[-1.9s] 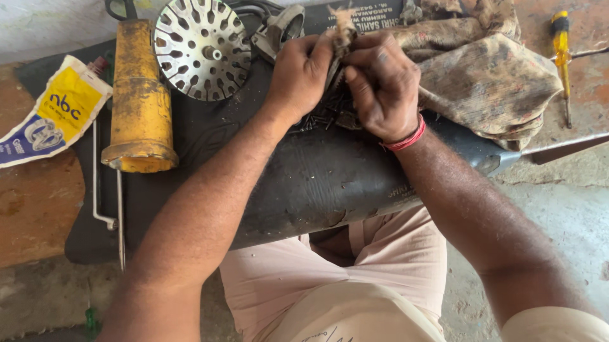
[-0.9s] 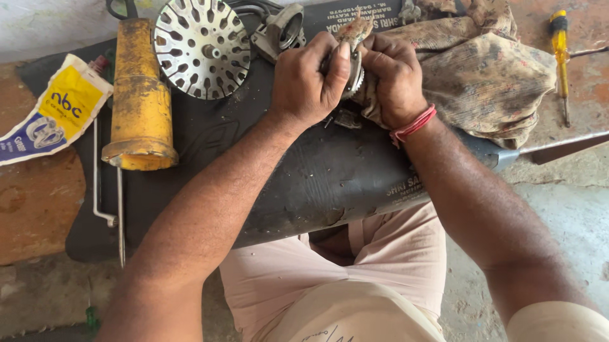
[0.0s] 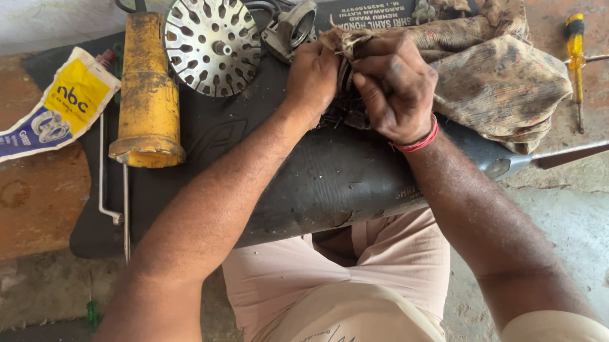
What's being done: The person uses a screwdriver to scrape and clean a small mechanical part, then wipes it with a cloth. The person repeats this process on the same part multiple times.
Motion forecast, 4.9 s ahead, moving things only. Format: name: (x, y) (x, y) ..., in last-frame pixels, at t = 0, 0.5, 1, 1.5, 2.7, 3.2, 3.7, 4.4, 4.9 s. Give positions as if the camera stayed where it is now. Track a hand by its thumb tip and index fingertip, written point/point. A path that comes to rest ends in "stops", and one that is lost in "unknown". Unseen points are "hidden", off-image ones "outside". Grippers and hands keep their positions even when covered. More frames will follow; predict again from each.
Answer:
small metal bevel gear assembly: (344, 71) (341, 64) (317, 49) (323, 34) (334, 55) (331, 48) (329, 46) (330, 45) (325, 42)
dirty beige patterned cloth: (483, 78) (484, 80) (485, 79) (495, 76) (519, 59) stops
yellow and black screwdriver: (577, 60) (577, 60) (577, 60) (577, 60) outside (556, 32) outside outside (448, 26)
left hand: (332, 36)/(347, 61) (321, 27)/(336, 56) (299, 13)/(325, 41) (295, 13)/(323, 8) (360, 84)/(337, 32) (353, 80)/(342, 25) (349, 71)/(341, 31) (345, 69)/(343, 33) (351, 59)/(332, 31)
right hand: (358, 68)/(362, 64) (364, 60)/(360, 45) (377, 59)/(376, 62) (439, 26)/(420, 17) (586, 71)/outside (548, 30)/(561, 17) outside (424, 14)/(427, 8) (421, 26)/(421, 20)

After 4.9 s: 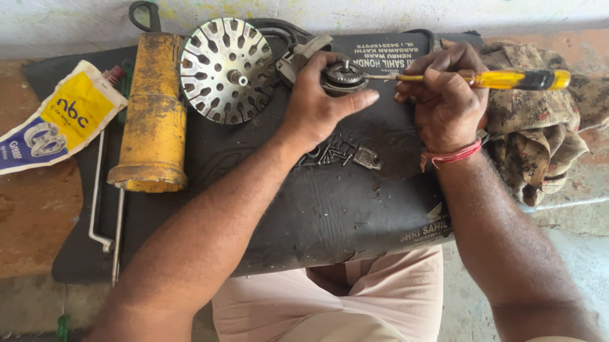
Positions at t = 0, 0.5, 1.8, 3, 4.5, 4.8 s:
left hand: (371, 98)/(351, 66) (382, 100)/(347, 60) (372, 90)/(330, 56) (376, 99)/(339, 62) stops

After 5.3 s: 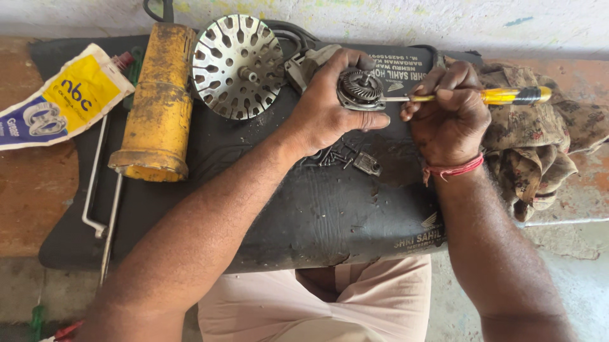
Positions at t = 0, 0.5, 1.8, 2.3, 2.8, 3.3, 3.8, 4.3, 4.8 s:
yellow and black screwdriver: (472, 96) (471, 97) (463, 95) (504, 114) (545, 209) (507, 264) outside (556, 239) (456, 36)
left hand: (383, 123)/(370, 73) (379, 122)/(369, 81) (385, 124)/(385, 85) (373, 124)/(369, 73) (374, 119)/(365, 61) (369, 118)/(359, 68) (374, 120)/(362, 70) (374, 120)/(360, 71) (370, 117)/(356, 77)
right hand: (449, 91)/(450, 96) (449, 92)/(449, 97) (451, 89)/(443, 94) (480, 96)/(481, 88) (528, 170)/(535, 165) (491, 232)/(502, 219) (580, 268)/(585, 261) (520, 206)/(519, 201) (436, 26)/(434, 37)

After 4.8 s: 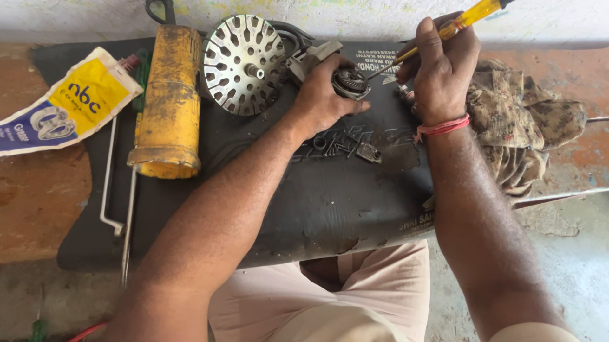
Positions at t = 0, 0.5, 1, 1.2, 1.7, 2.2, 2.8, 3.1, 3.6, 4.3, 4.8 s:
small metal bevel gear assembly: (350, 83) (354, 85) (352, 83) (352, 83) (350, 76) (357, 68) (360, 61) (361, 60) (354, 55) (353, 59) (359, 67)
yellow and black screwdriver: (449, 30) (436, 31) (442, 37) (442, 42) (442, 48) (446, 47) (445, 58) (442, 60) (442, 66) (560, 212) (495, 232)
left hand: (369, 108)/(355, 71) (370, 113)/(364, 72) (369, 111)/(360, 70) (370, 110)/(357, 68) (371, 101)/(363, 61) (365, 90)/(368, 52) (374, 95)/(372, 38) (374, 93)/(370, 40) (373, 87)/(359, 30) (366, 90)/(355, 41) (370, 96)/(363, 48)
right hand: (432, 21)/(429, 32) (418, 35)/(408, 46) (408, 49)/(406, 56) (409, 49)/(402, 59) (407, 55)/(404, 59) (423, 50)/(417, 53) (416, 63)/(409, 57) (416, 64)/(407, 59) (423, 72)/(414, 67) (538, 163)/(548, 161) (475, 211)/(495, 205)

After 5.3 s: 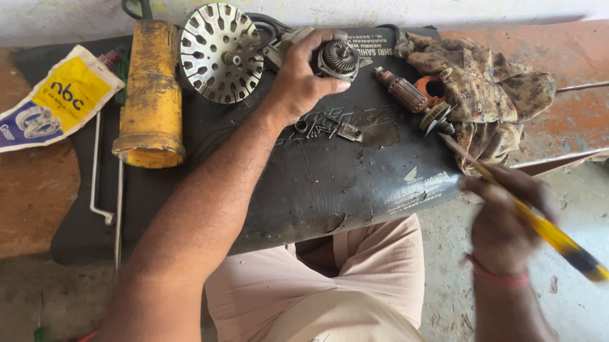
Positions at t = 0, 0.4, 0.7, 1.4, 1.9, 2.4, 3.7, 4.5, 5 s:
small metal bevel gear assembly: (338, 60) (333, 61) (331, 62) (337, 65) (333, 59) (329, 54) (328, 54) (333, 50) (329, 47)
yellow and black screwdriver: (525, 211) (467, 39) (424, 13) (427, 23) (427, 31) (428, 31) (422, 33) (414, 35) (428, 33)
left hand: (347, 91)/(342, 43) (346, 87)/(339, 45) (342, 85)/(339, 50) (346, 84)/(332, 52) (346, 74)/(338, 48) (351, 70)/(323, 42) (350, 70)/(316, 39) (344, 72)/(335, 20) (344, 68)/(331, 20)
right hand: (493, 195)/(495, 181) (417, 37)/(420, 39) (398, 9)/(403, 17) (412, 21)/(397, 34) (414, 25)/(396, 35) (417, 24)/(399, 32) (410, 25)/(394, 35) (411, 27)/(389, 36) (414, 26)/(397, 34)

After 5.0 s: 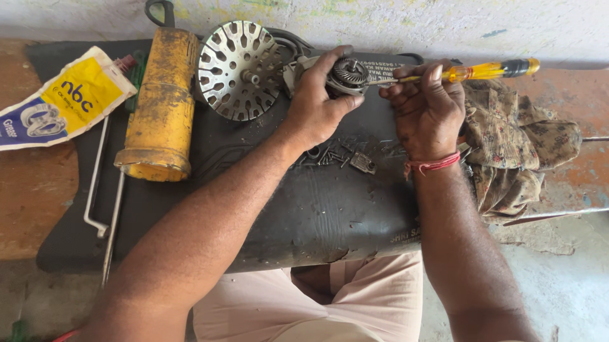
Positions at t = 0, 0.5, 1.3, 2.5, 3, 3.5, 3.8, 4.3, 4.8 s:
small metal bevel gear assembly: (348, 76) (352, 75) (353, 74) (369, 82) (367, 84) (359, 86) (360, 96) (355, 90) (362, 89)
yellow and black screwdriver: (453, 74) (453, 76) (457, 73) (451, 69) (474, 140) (550, 253) (479, 250) (485, 304) (536, 255)
left hand: (362, 98)/(353, 49) (369, 96)/(335, 58) (366, 96)/(348, 49) (386, 110)/(363, 64) (384, 112)/(368, 77) (370, 111)/(357, 73) (368, 115)/(357, 78) (367, 112)/(354, 76) (369, 115)/(361, 75)
right hand: (440, 65)/(421, 71) (436, 70)/(421, 72) (444, 66)/(427, 70) (444, 67)/(423, 71) (473, 136)/(459, 134) (530, 214)/(540, 214) (476, 214)/(480, 216) (472, 273)/(482, 270) (536, 236)/(533, 228)

